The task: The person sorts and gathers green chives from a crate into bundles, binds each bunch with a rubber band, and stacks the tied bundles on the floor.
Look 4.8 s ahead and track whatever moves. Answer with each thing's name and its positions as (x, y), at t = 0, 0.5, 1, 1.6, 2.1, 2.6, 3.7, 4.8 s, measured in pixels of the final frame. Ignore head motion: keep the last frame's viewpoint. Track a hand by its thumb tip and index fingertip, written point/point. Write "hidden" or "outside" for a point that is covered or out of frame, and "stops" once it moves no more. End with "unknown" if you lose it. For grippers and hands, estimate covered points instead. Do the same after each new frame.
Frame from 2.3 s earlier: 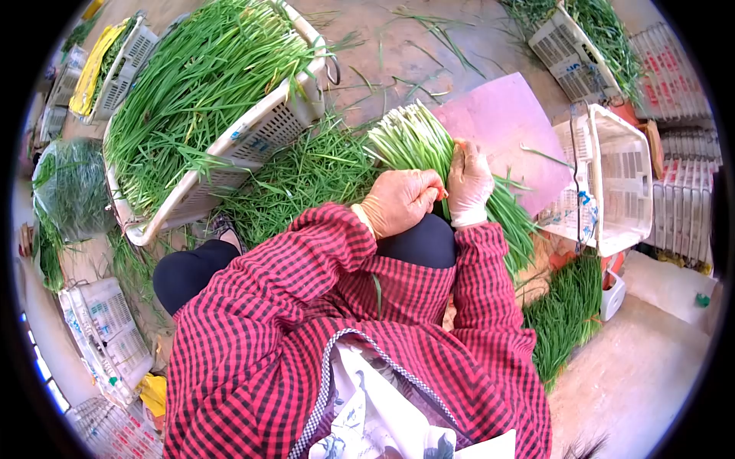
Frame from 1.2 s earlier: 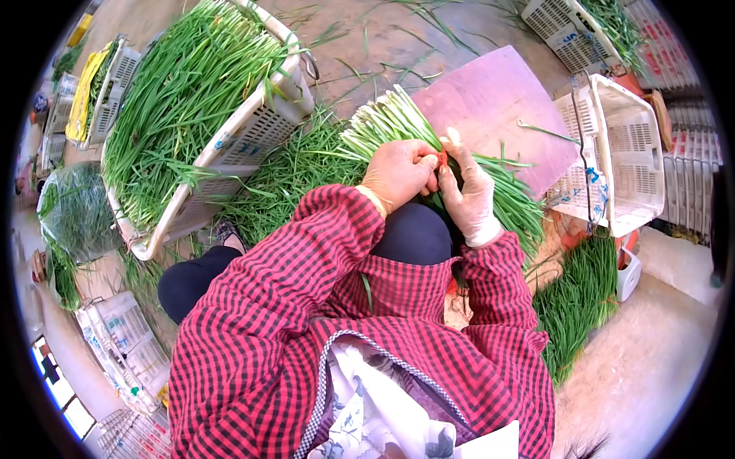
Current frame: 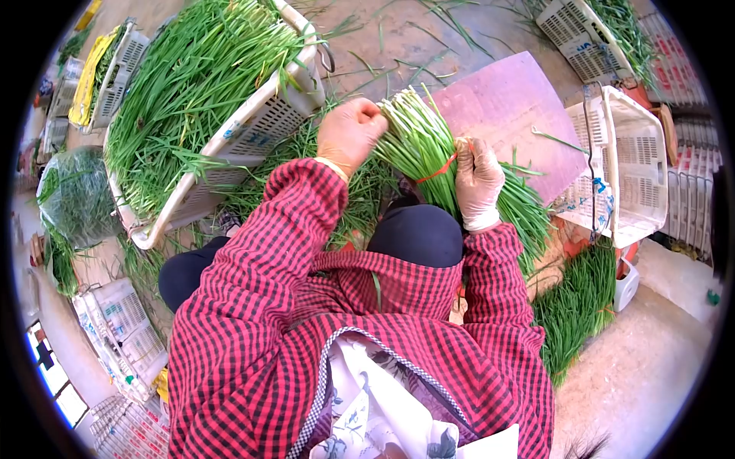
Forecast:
thick bundle of green chives: (454, 178) (467, 180) (528, 167) (530, 175) (497, 135) (532, 137) (491, 159) (551, 189)
red binding tie: (438, 172) (433, 172) (442, 158) (431, 171) (457, 147) hidden (447, 172) (385, 120)
left hand: (383, 121)/(377, 120) (436, 106)/(446, 77) (439, 144)/(436, 123) (437, 195)/(452, 133) (467, 174)/(470, 148) (481, 225)/(518, 153) (397, 174)/(390, 128) (440, 178)/(460, 158)
right hand: (461, 143)/(463, 143) (451, 147)/(456, 147) (473, 160)/(481, 156) (483, 113)/(485, 120) (442, 203)/(435, 189) (455, 181)/(462, 154) (461, 190)/(454, 202) (449, 163)/(466, 116)

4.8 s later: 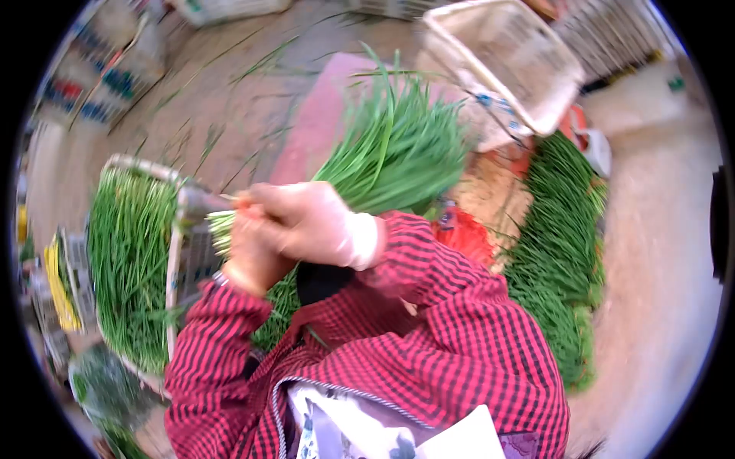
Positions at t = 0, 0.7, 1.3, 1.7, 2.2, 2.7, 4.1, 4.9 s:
thick bundle of green chives: (362, 172) (449, 272) (573, 299) (562, 283) (562, 283) (562, 283) hidden hidden
red binding tie: (249, 209) (400, 194) (585, 296) (585, 296) (585, 296) (585, 296) hidden hidden
loose bunch of green chives: hidden hidden hidden hidden hidden hidden (123, 321) (102, 339)
left hand: (298, 228)/(300, 202) (325, 317)/(359, 277) (239, 307)/(234, 276) (234, 314)/(233, 285) (357, 259)/(369, 230) (443, 275)/(432, 278) (160, 379)/(150, 383) (154, 383)/(146, 392)
right hand: (253, 233)/(244, 191) (439, 290)/(448, 243) (539, 302)/(548, 307) (438, 251)/(452, 244) (443, 251)/(437, 248) (429, 258)/(427, 252) (132, 337)/(104, 325) (108, 355)/(87, 332)

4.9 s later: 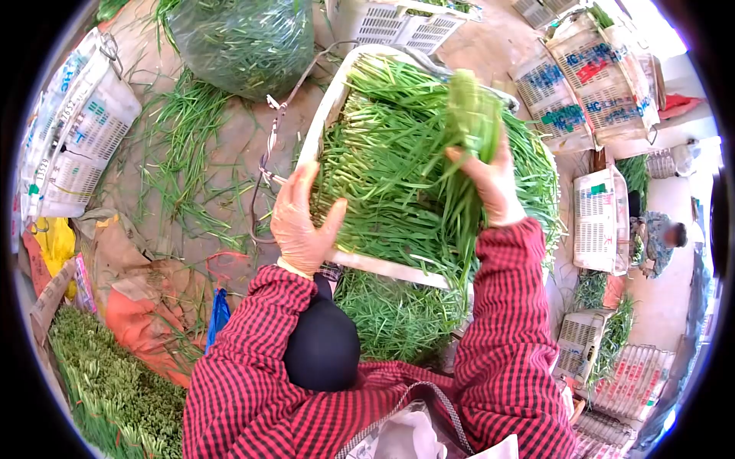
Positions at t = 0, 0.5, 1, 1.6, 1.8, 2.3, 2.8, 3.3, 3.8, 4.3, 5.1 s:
loose bunch of green chives: (471, 149) (541, 261) (469, 388) (450, 354) (452, 357) (468, 339) (431, 377) (487, 403) (469, 417) (429, 416) (440, 414)
small handful of chive scraps: hidden hidden hidden hidden hidden hidden hidden (567, 392) (536, 328) (520, 352) hidden
left hand: (340, 201)/(313, 163) (568, 311)/(581, 216) (476, 331)/(483, 341) (474, 364)/(480, 371) (493, 379)/(496, 382) (462, 391)/(461, 398) (451, 359)/(450, 366) (442, 432)/(438, 423) (438, 448)/(446, 418) (388, 455)/(394, 425) (388, 451)/(401, 426)
right hand: (450, 150)/(482, 107) (583, 256)/(567, 220) (456, 420)/(490, 373) (447, 354)/(455, 352) (459, 363)/(457, 364) (499, 357)/(507, 352) (451, 396)/(442, 386) (562, 396)/(557, 374) (518, 328)/(516, 322) (512, 354)/(511, 346) (519, 392)/(498, 356)

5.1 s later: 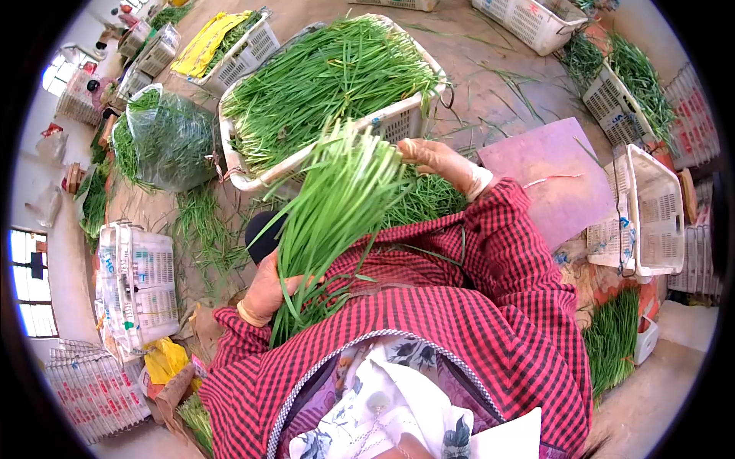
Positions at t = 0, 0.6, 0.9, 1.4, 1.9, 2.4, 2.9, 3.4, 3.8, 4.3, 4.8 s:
loose bunch of green chives: (324, 212) (335, 222) (341, 225) (330, 212) (315, 221) (315, 228) (318, 232) (323, 244) (332, 250) (328, 229) (330, 223)
left hand: (314, 277)/(315, 247) (317, 269)/(314, 231) (324, 266)/(323, 228) (298, 250)/(298, 217) (271, 258)/(294, 216) (265, 256)/(291, 224) (274, 247)/(298, 224) (276, 251)/(294, 234) (294, 271)/(308, 239) (311, 270)/(317, 259) (324, 267)/(325, 258)
right hand: (405, 145)/(396, 146) (385, 193)/(389, 150) (375, 170)/(378, 159) (398, 166)/(399, 143) (412, 169)/(417, 139) (439, 186)/(436, 177) (369, 209)/(369, 201) (388, 189)/(390, 185) (378, 193)/(378, 188) (446, 152)/(444, 144) (381, 180)/(391, 165)

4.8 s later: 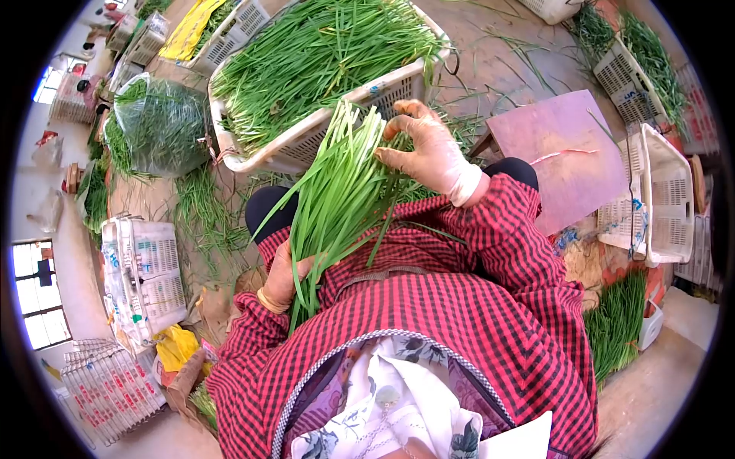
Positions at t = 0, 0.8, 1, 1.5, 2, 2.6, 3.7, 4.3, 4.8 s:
loose bunch of green chives: (327, 204) (340, 210) (345, 219) (345, 218) (343, 224) (346, 226) (331, 211) (325, 207) (323, 207)
left hand: (323, 253)/(323, 242) (324, 271)/(327, 253) (328, 278)/(332, 256) (327, 272)/(331, 249) (320, 277)/(328, 253) (327, 273)/(330, 253) (318, 258)/(325, 246) (318, 259)/(328, 248) (311, 254)/(328, 259)
right hand: (380, 156)/(391, 138) (396, 163)/(398, 151) (400, 177)/(407, 167) (398, 182)/(398, 159) (422, 158)/(419, 154) (372, 150)/(380, 106) (392, 165)/(386, 144) (373, 178)/(385, 154) (374, 162)/(371, 151)

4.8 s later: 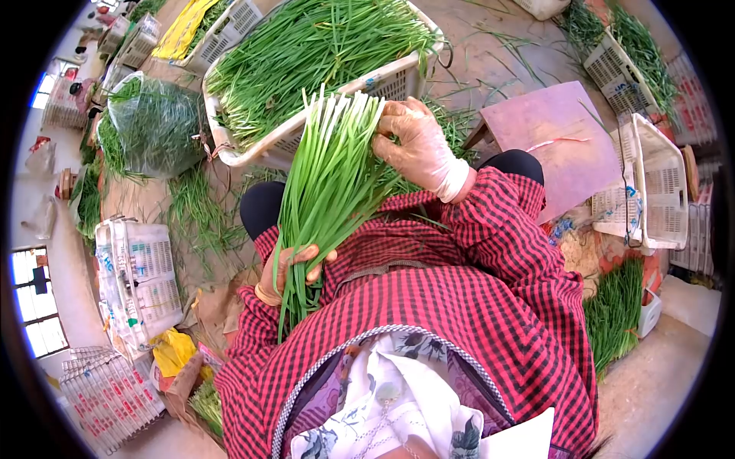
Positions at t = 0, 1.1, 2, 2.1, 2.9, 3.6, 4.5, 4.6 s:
loose bunch of green chives: (324, 195) (305, 186) (368, 119) (402, 108) (449, 133) (414, 165) (260, 134) (269, 143)
left hand: (312, 242)/(329, 248) (299, 243)/(316, 228) (363, 179)/(327, 122) (407, 181)/(372, 111) (383, 107)/(385, 99) (336, 128)/(376, 74) (132, 122)/(144, 117) (132, 133)/(146, 132)
right hand: (375, 147)/(371, 137) (358, 126)/(361, 120) (363, 116)/(348, 96) (384, 96)/(375, 86) (448, 148)/(418, 129) (424, 168)/(385, 169) (474, 114)/(465, 104) (467, 103)/(454, 98)

